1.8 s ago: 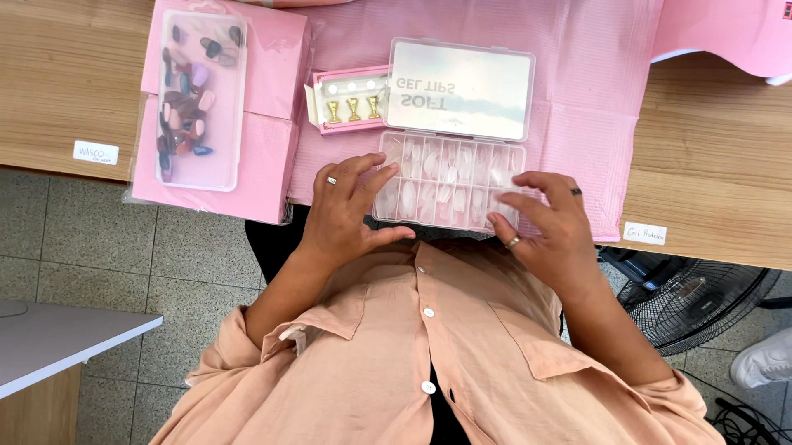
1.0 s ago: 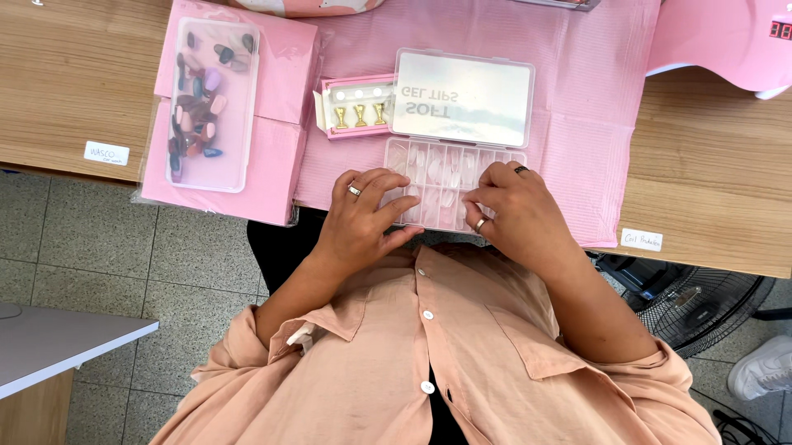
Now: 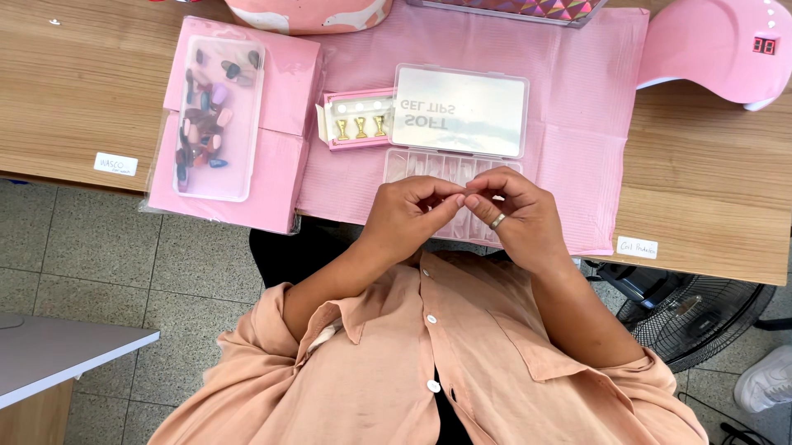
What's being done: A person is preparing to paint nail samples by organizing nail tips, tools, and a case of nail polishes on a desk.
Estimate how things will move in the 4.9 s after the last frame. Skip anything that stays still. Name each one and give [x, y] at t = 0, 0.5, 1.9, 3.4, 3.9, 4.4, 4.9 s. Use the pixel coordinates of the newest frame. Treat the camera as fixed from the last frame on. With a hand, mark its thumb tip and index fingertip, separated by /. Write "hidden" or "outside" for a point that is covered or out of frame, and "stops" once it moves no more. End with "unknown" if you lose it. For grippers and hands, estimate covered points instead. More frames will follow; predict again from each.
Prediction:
bunch of clear nail tips: [465, 190] [447, 181] [415, 189] hidden [436, 197] stops
left hand: [459, 198]/[465, 193] [434, 162]/[464, 158] [389, 165]/[430, 156] unknown
right hand: [471, 195]/[470, 187] [454, 185]/[455, 178] [473, 203]/[472, 202] [469, 215]/[470, 212] [445, 194]/[446, 191] [467, 210]/[469, 203] [464, 223]/[472, 216]

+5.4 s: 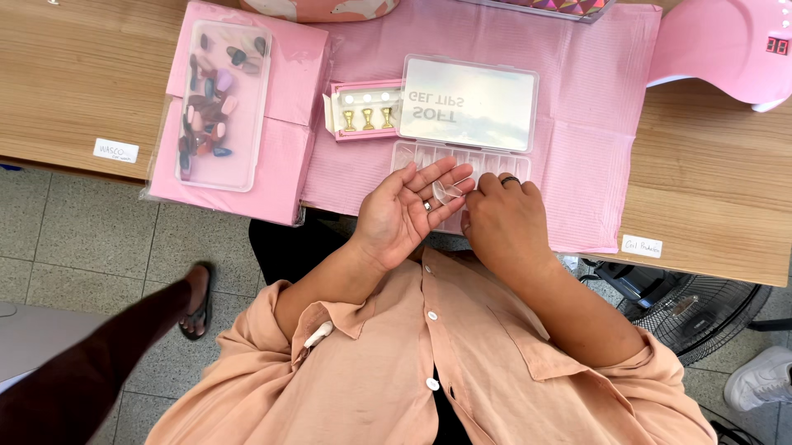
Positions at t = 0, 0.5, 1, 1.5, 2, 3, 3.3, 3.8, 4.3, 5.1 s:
bunch of clear nail tips: [447, 192] [441, 187] [447, 190] [446, 193] [448, 191] [424, 181] [422, 184] [421, 182] [442, 189] [428, 184]
left hand: [411, 164]/[454, 159] [406, 160]/[448, 153] [429, 174]/[457, 160] [441, 181]/[458, 160] [424, 167]/[459, 158] [396, 161]/[434, 148] [392, 162]/[429, 150] [393, 161]/[431, 149] [414, 169]/[451, 159] [406, 166]/[441, 156]
right hand: [473, 216]/[478, 208] [482, 193]/[482, 194] [460, 176]/[469, 185] [457, 169]/[471, 185] [485, 154]/[479, 165] [454, 209]/[466, 196] [458, 205]/[465, 204] [460, 195]/[463, 193] [454, 191]/[457, 183] [529, 114]/[534, 104]

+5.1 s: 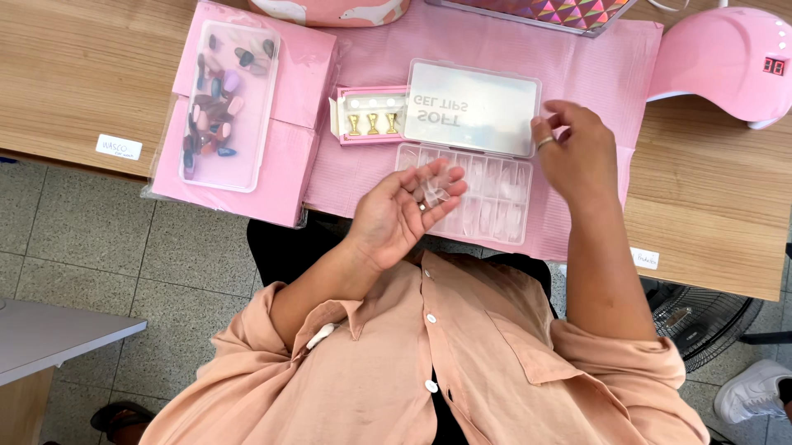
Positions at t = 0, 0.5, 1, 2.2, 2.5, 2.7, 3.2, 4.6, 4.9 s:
soft gel tips box: [468, 155] [470, 154] [464, 191] [477, 201] [478, 207] [463, 200] [272, 119] [297, 128] [297, 128]
bunch of clear nail tips: [433, 190] [382, 172] [378, 147] [500, 149] stops
red-handled scissors: hidden hidden hidden outside outside outside outside [210, 81] [426, 230]
red-handled nail cutter: hidden hidden hidden hidden hidden hidden hidden [193, 54] [497, 235]
roll of white tape: hidden hidden hidden hidden hidden hidden hidden [166, 24] [427, 223]
left hand: [412, 171]/[446, 162] [358, 156]/[388, 143] [364, 126]/[386, 115] [443, 243]/[452, 230] [441, 243]/[456, 237] [419, 262]/[441, 250] [311, 197]/[307, 173] [168, 51]/[160, 65] [395, 206]/[396, 182]
right hand: [534, 124]/[538, 115] [550, 138]/[561, 106] [486, 240]/[481, 214] [495, 253]/[486, 243] [507, 256]/[496, 247] [519, 240]/[501, 231] [325, 100]/[316, 101] [254, 118]/[282, 125] [493, 281]/[508, 292]

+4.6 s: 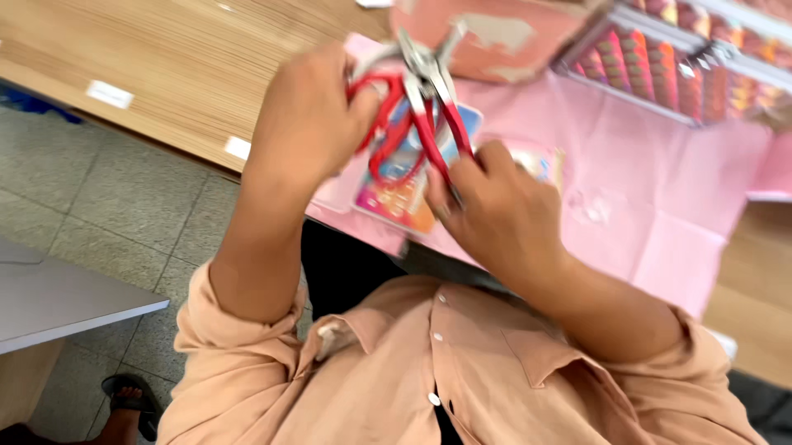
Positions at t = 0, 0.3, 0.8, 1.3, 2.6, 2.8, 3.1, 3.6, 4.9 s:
red-handled scissors: [390, 117] [543, 280] [594, 268] [587, 268] [626, 274] [665, 289] [751, 317] [724, 302] [687, 287]
red-handled nail cutter: [436, 111] [646, 307] [734, 279] [723, 272] outside stops
roll of white tape: [390, 72] [567, 280] [625, 274] stops
pink box of gold nail stands: [522, 163] [522, 163] [522, 163] [538, 174] [580, 193] [580, 193] [562, 188] [570, 125] [575, 127]
left hand: [363, 87]/[349, 97] [526, 255]/[525, 231] [591, 252]/[591, 229] [514, 208]/[541, 154] [625, 332]/[622, 247] [670, 360]/[670, 260] [555, 211]/[579, 165] [538, 127]/[570, 99] [703, 43]/[676, 49]
right hand: [433, 161]/[456, 170] [602, 341]/[613, 353] [676, 302]/[686, 324] [686, 306]/[706, 313] [628, 312]/[628, 290] [625, 318]/[634, 294] [679, 319]/[698, 293] [688, 310]/[683, 302] [657, 226]/[686, 239]

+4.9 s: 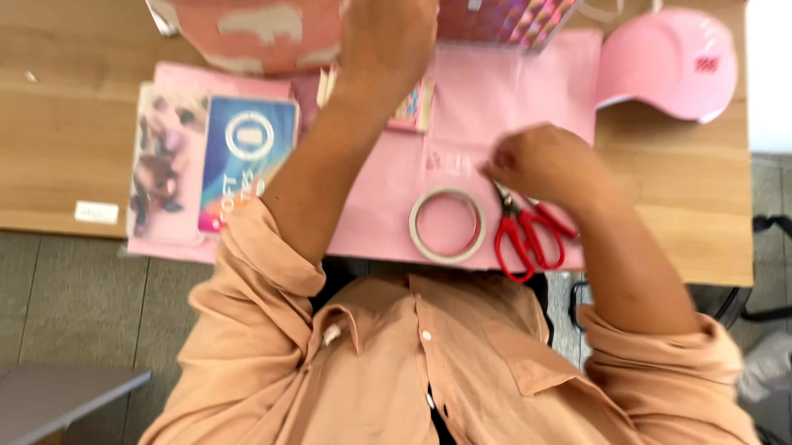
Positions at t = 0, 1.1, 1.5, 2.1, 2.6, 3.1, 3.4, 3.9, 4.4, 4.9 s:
roll of white tape: [447, 225] [447, 225] [447, 225] [447, 225] [447, 225] [447, 225] [447, 225] [447, 225] [447, 227] [429, 212]
pink holographic nail polish case: [489, 21] [489, 21] outside outside outside outside outside [465, 43] stops
left hand: outside/[423, 3] outside outside outside outside outside outside [394, 37]/[386, 11] [443, 284]/[447, 192] [418, 249]/[412, 226]
right hand: [481, 171]/[513, 176] [471, 5]/outside [531, 2]/outside outside outside outside outside [451, 49]/[456, 42] [450, 263]/[469, 210] [470, 252]/[487, 226]

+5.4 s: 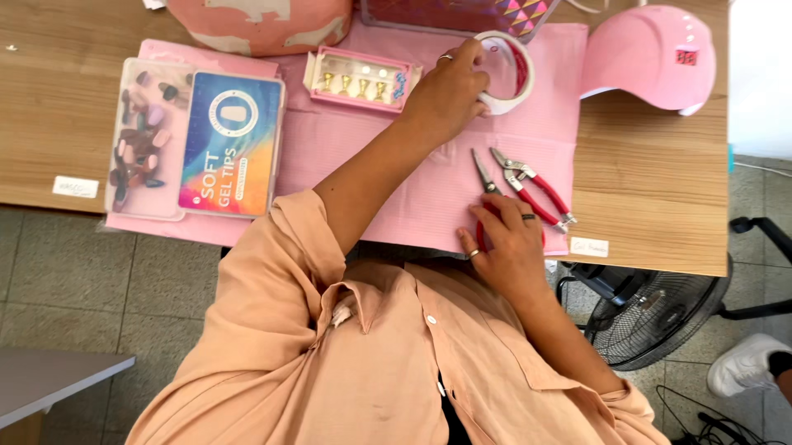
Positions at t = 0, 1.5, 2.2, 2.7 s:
roll of white tape: [499, 72] [482, 87] stops
pink box of gold nail stands: [361, 80] [361, 80] [370, 86] [400, 158]
left hand: [484, 111]/[469, 101] [433, 189]/[437, 167] [372, 125]/[382, 50] [384, 189]/[407, 129]
right hand: [462, 228]/[474, 207] [483, 223]/[489, 211] [497, 215]/[507, 201] [440, 177]/[439, 171]

